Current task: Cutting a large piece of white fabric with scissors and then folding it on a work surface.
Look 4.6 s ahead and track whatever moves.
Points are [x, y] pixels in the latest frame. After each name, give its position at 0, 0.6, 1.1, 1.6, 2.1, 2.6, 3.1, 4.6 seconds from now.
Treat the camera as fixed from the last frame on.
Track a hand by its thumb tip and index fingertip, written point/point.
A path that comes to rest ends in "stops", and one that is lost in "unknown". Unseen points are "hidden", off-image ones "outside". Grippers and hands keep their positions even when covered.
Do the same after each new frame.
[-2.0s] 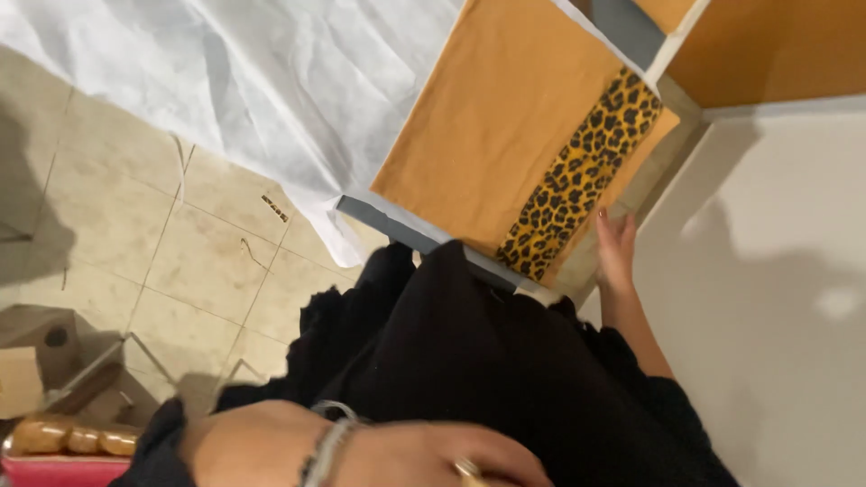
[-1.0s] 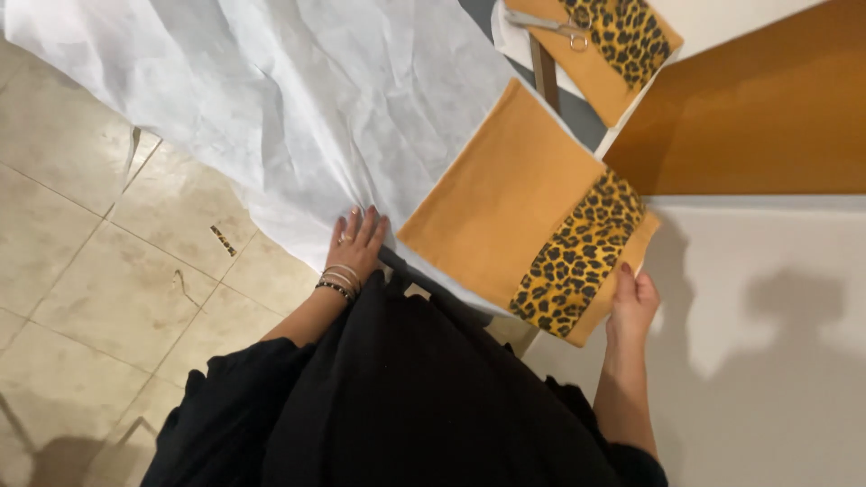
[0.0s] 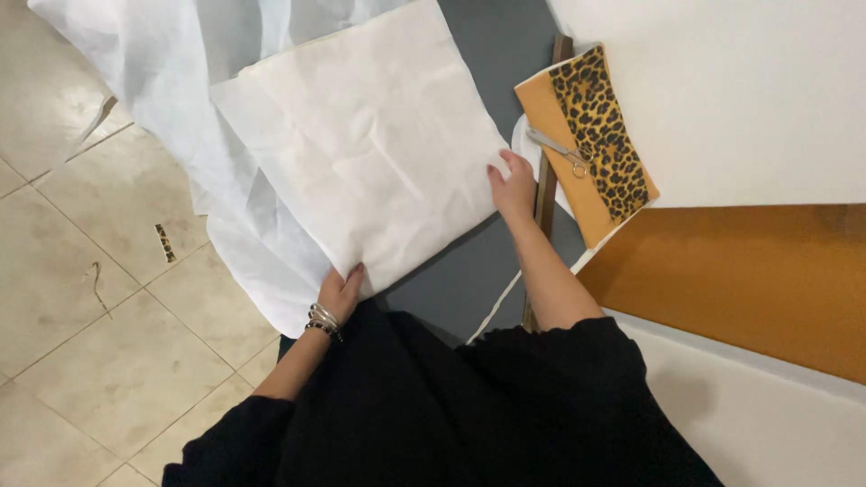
orange fabric panel with leopard stripe and white backing: [365, 146] [370, 142] [382, 141] [400, 157] [417, 167] [408, 173] stops
large sheet of thin white fabric: [189, 88] [189, 88] [189, 88] [219, 151] [257, 214] [265, 212] [251, 178] [224, 15]
left hand: [363, 263]/[356, 256] [357, 260]/[349, 250] [355, 257]/[348, 256] [370, 303]/[350, 299] [360, 323]/[344, 318] [354, 321]/[346, 320] [349, 325]/[337, 312] [243, 172]/[203, 164]
right hand: [486, 163]/[501, 148] [511, 175]/[519, 167] [509, 176]/[517, 175] [520, 189]/[529, 188] [526, 188]/[538, 186] [546, 197]/[549, 193] [572, 220]/[574, 198] [513, 88]/[508, 87]

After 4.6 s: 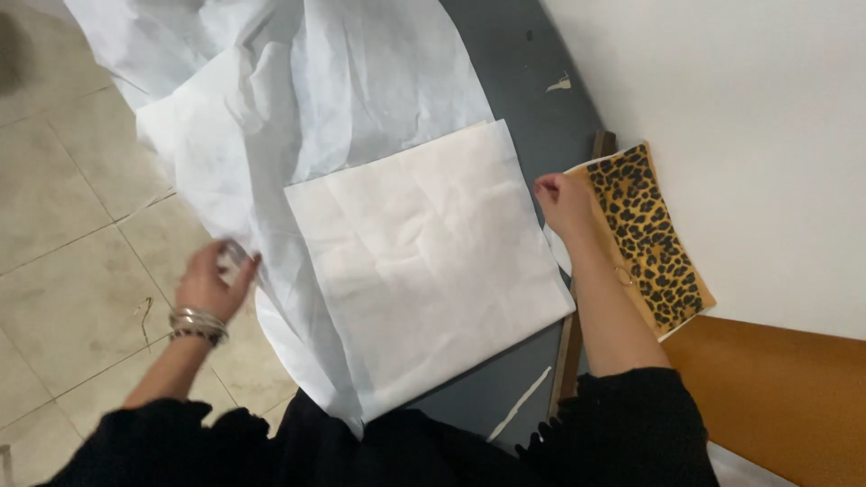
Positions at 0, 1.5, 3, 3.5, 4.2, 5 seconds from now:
orange fabric panel with leopard stripe and white backing: [426, 260] [418, 232] [431, 235] [430, 239] [427, 244] [421, 224]
large sheet of thin white fabric: [277, 115] [302, 120] stops
left hand: [263, 259]/[231, 247] [323, 174]/[315, 176] [310, 183]/[303, 183] [311, 188]/[306, 189] [318, 194]/[306, 189] [319, 190]/[302, 177]
right hand: [542, 188]/[538, 186] [527, 149]/[521, 153] [548, 320]/[569, 327] [557, 299]/[559, 311] [524, 239]/[532, 235] [535, 260]/[554, 239]

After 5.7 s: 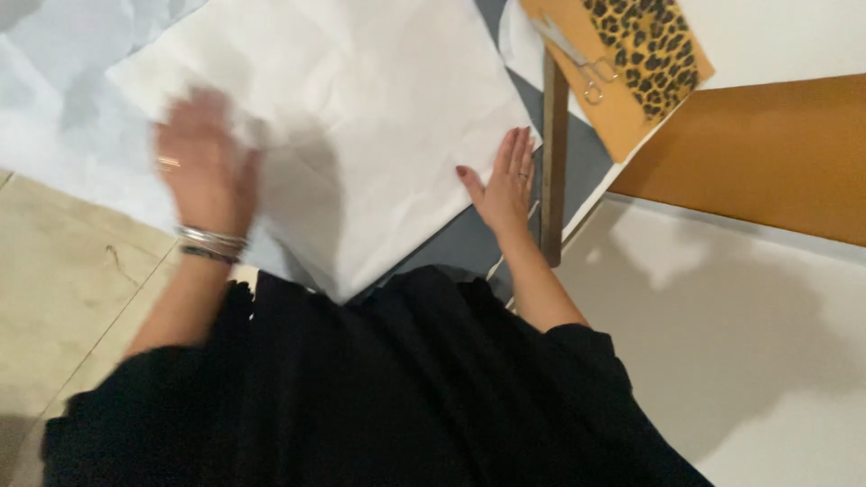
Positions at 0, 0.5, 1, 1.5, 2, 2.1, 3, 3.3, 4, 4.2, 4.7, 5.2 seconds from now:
orange fabric panel with leopard stripe and white backing: [338, 101] [367, 128] stops
large sheet of thin white fabric: [68, 95] [68, 95] [206, 251] [177, 209] [212, 237] [212, 231] [213, 247] [221, 256] [228, 258] [220, 268] [198, 270] [179, 263]
silver metal scissors: [576, 58] [576, 58] [576, 58] [576, 58] [578, 53] [579, 54] [447, 287] [388, 334] [380, 323] [366, 325] [355, 319] [356, 318]
left hand: [261, 154]/[222, 110] [388, 315]/[389, 277] [353, 325]/[344, 314] [353, 298]/[348, 307] [333, 278]/[333, 288] [323, 263]/[319, 279] [331, 302]/[336, 310] [331, 298]/[336, 301] [337, 305]/[334, 303] [323, 322]/[318, 329] [319, 329]/[313, 338] [320, 329]/[316, 337]
right hand: [458, 172]/[513, 133] [394, 241]/[407, 202] [462, 243]/[466, 211] [552, 175]/[553, 161] [598, 72]/[600, 63] [600, 83]/[605, 63] [453, 323]/[454, 298] [425, 361]/[409, 353] [408, 355]/[400, 339] [392, 355]/[388, 340] [375, 347]/[376, 337] [373, 343]/[379, 338]

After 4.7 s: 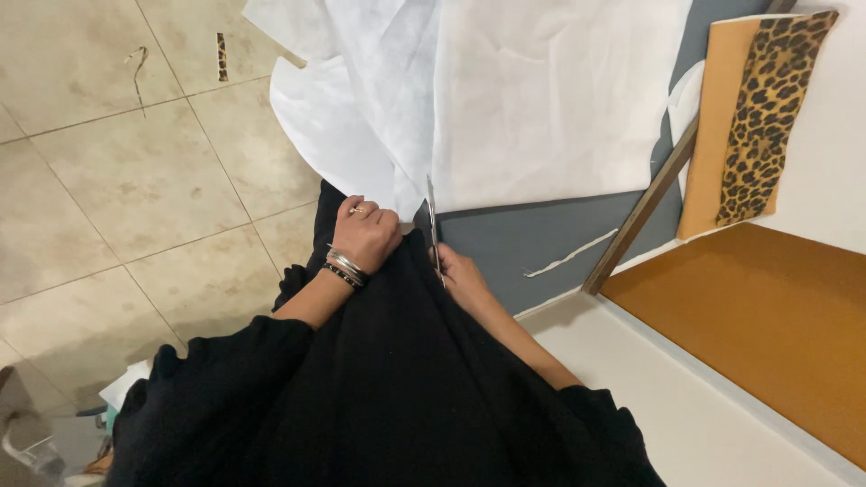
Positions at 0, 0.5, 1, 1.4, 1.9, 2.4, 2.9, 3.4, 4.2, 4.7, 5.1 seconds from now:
large sheet of thin white fabric: [365, 81] [358, 63] [354, 42] [354, 30] [354, 5] outside outside outside outside outside outside
silver metal scissors: [434, 230] [431, 230] [429, 211] [429, 197] [431, 174] [434, 146] [433, 119] [434, 87] [439, 4] outside outside
left hand: [399, 219]/[386, 224] [398, 220]/[386, 226] [398, 219]/[387, 225] [398, 218]/[386, 225] [400, 220]/[388, 225] [396, 218]/[385, 223] [393, 219]/[382, 223] [392, 217]/[382, 219] [383, 211]/[379, 215] [374, 211]/[371, 216] [376, 210]/[373, 214]
right hand: [428, 269]/[431, 261] [424, 266]/[429, 265] [413, 249]/[425, 249] [408, 235]/[422, 239] [406, 216]/[422, 223] [406, 193]/[424, 206] [404, 167]/[422, 182] [402, 141]/[421, 159] [403, 69]/[423, 100] [412, 39]/[428, 63] [409, 5]/[429, 32]

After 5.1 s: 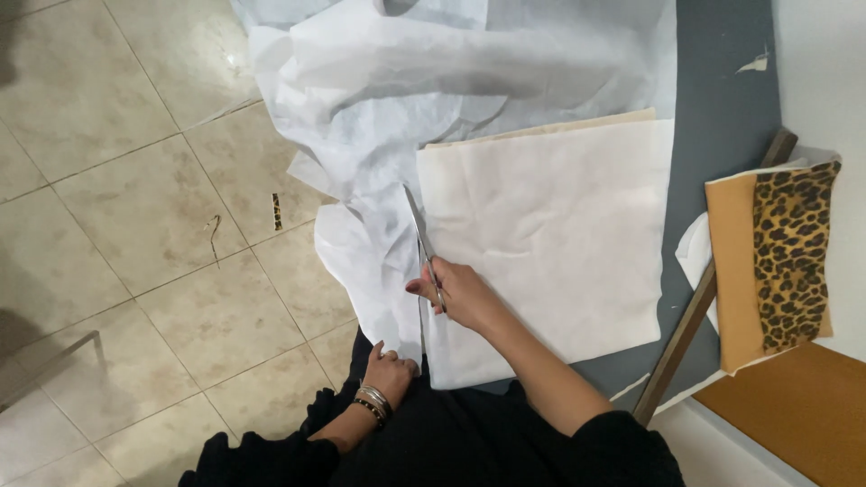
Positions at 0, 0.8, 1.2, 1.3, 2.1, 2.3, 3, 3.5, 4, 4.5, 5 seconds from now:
large sheet of thin white fabric: [392, 92] [407, 84] [409, 84] [409, 84] outside outside outside outside outside outside outside
silver metal scissors: [422, 243] [410, 197] [405, 182] [404, 182] [469, 355] [488, 376] [381, 278] [377, 245] [373, 224] [357, 159] [362, 151]
left hand: [411, 371]/[409, 374] [402, 361]/[405, 366] [395, 361]/[398, 367] [393, 360]/[397, 366] [208, 279]/[203, 279] [159, 225]/[152, 224] [203, 127]/[222, 93] outside outside [339, 110]/[336, 92] [319, 111]/[327, 100]
right hand: [411, 282]/[431, 290] [403, 240]/[423, 248] [387, 221]/[413, 231] [391, 219]/[413, 229] [432, 383]/[452, 380] [442, 397]/[467, 388] [331, 298]/[361, 304] [330, 286]/[361, 282] [332, 237]/[348, 259] [308, 146]/[310, 163] [323, 126]/[319, 143]

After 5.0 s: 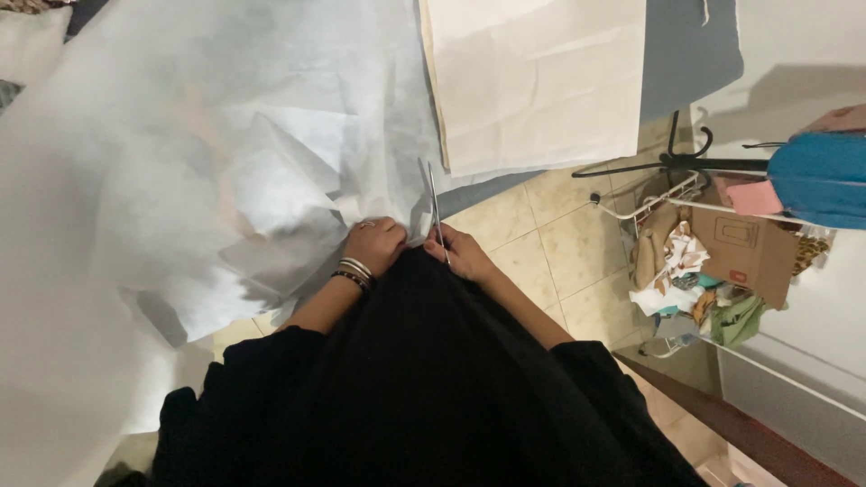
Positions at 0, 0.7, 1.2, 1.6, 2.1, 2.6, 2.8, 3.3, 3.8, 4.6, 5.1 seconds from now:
large sheet of thin white fabric: [237, 169] [232, 170] [230, 168] [227, 165] [227, 161] [229, 154] [228, 148] [220, 135] [219, 143] [294, 83] [303, 66]
silver metal scissors: [437, 214] [435, 216] [431, 197] [429, 193] [426, 175] [421, 150] [418, 134] [414, 109] [412, 76] [416, 57] [415, 33]
left hand: [408, 243]/[398, 236] [407, 244]/[397, 236] [405, 242]/[398, 238] [403, 242]/[398, 237] [401, 244]/[398, 240] [400, 249]/[396, 242] [399, 248]/[396, 242] [394, 250]/[392, 245] [384, 248]/[390, 249] outside outside
right hand: [424, 243]/[431, 243] [423, 245]/[431, 249] [421, 228]/[430, 237] [417, 220]/[429, 228] [411, 200]/[427, 216] [405, 175]/[423, 194] [401, 155]/[416, 178] [397, 124]/[413, 155] [397, 97]/[412, 129] [404, 81]/[419, 106] [402, 57]/[416, 83]

